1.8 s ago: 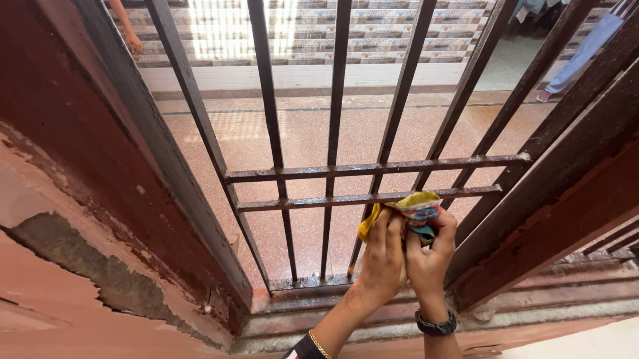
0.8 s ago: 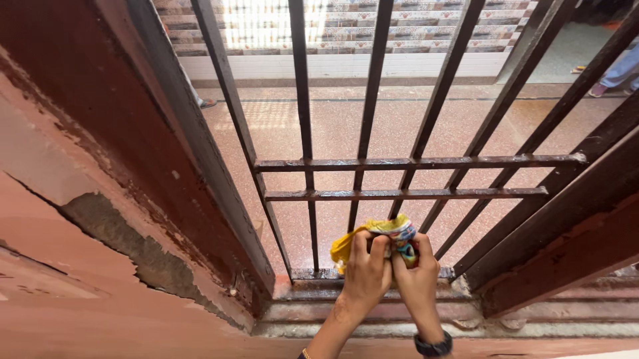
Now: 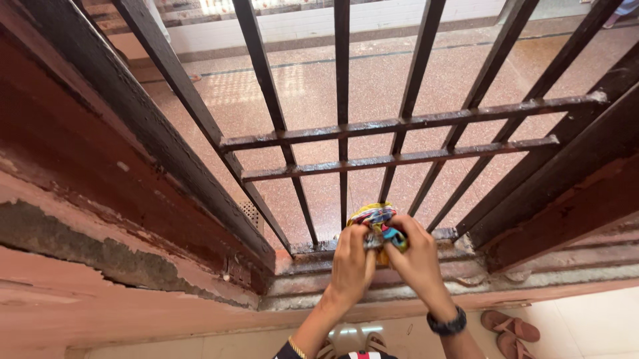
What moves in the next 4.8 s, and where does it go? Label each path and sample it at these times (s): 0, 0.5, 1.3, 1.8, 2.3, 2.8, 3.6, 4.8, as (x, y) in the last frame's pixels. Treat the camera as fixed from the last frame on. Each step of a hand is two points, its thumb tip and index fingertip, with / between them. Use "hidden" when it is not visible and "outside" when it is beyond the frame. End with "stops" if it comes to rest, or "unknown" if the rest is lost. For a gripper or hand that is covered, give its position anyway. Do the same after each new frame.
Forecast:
multicolored striped cloth: (378, 227) (348, 212) (308, 210) (302, 229) (308, 238) (317, 245) (338, 271) (424, 253)
left hand: (371, 247)/(365, 229) (349, 227)/(336, 213) (316, 227)/(298, 213) (317, 248)/(286, 230) (311, 259)/(306, 248) (324, 265)/(318, 249) (318, 302)/(316, 287) (285, 208)/(279, 202)
right hand: (385, 238)/(390, 218) (355, 234)/(359, 212) (322, 230)/(320, 212) (314, 254)/(312, 235) (317, 257)/(310, 239) (331, 265)/(325, 246) (346, 281)/(335, 265) (408, 255)/(427, 241)

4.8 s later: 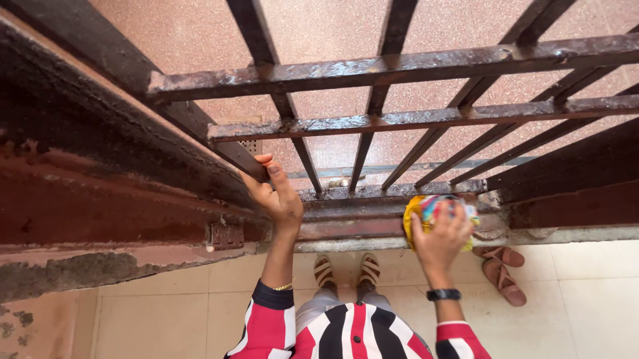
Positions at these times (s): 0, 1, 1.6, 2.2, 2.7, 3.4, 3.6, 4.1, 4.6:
multicolored striped cloth: (437, 214) (387, 221) (398, 219) (399, 220) (393, 222) (414, 239) (404, 224) (407, 249) (422, 233)
left hand: (273, 166)/(266, 155) (351, 222)/(349, 199) (379, 240)/(386, 211) (371, 238)/(369, 212) (383, 232)/(381, 211) (380, 248)/(381, 222) (364, 222)/(364, 212) (372, 258)/(390, 233) (390, 241)/(395, 221)
right hand: (418, 215)/(444, 201) (365, 235)/(372, 212) (378, 239)/(390, 211) (433, 234)/(436, 213) (414, 234)/(421, 209) (419, 249)/(416, 227) (446, 240)/(447, 215) (419, 258)/(425, 231) (436, 255)/(472, 231)

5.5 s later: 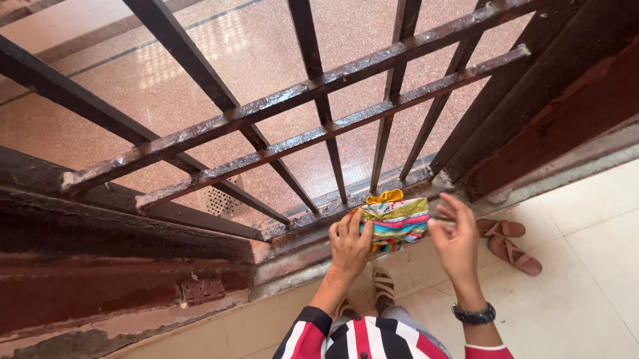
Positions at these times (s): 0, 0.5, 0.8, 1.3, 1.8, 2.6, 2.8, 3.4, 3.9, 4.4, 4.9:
multicolored striped cloth: (394, 221) (380, 219) (405, 203) (411, 196) (348, 228) (384, 211) (415, 197) (392, 215) (330, 240) (321, 237) (399, 204)
left hand: (367, 232)/(368, 220) (374, 244)/(369, 210) (394, 222)/(398, 200) (409, 213)/(407, 192) (346, 245)/(345, 227) (384, 221)/(380, 205) (417, 203)/(411, 190) (387, 226)/(382, 212) (319, 249)/(315, 239) (316, 253)/(311, 239) (398, 215)/(393, 204)
right hand: (431, 221)/(443, 195) (399, 234)/(386, 211) (425, 220)/(414, 197) (421, 212)/(425, 186) (364, 244)/(361, 220) (402, 221)/(392, 202) (432, 210)/(426, 190) (402, 228)/(398, 210) (342, 246)/(331, 232) (333, 246)/(323, 234) (410, 210)/(404, 198)

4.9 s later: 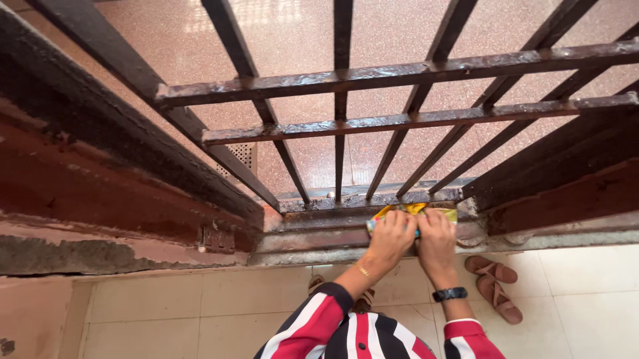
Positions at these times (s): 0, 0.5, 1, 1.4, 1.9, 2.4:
multicolored striped cloth: (412, 218) (430, 217) (343, 240) (308, 239) (339, 232) (421, 217)
left hand: (409, 229)/(407, 217) (420, 229)/(422, 216) (333, 253)/(334, 240) (296, 255)/(296, 240) (334, 238)/(332, 229) (422, 223)/(418, 222)
right hand: (420, 227)/(418, 214) (434, 234)/(434, 215) (352, 257)/(347, 239) (313, 249)/(307, 237) (352, 243)/(345, 229) (434, 230)/(432, 214)

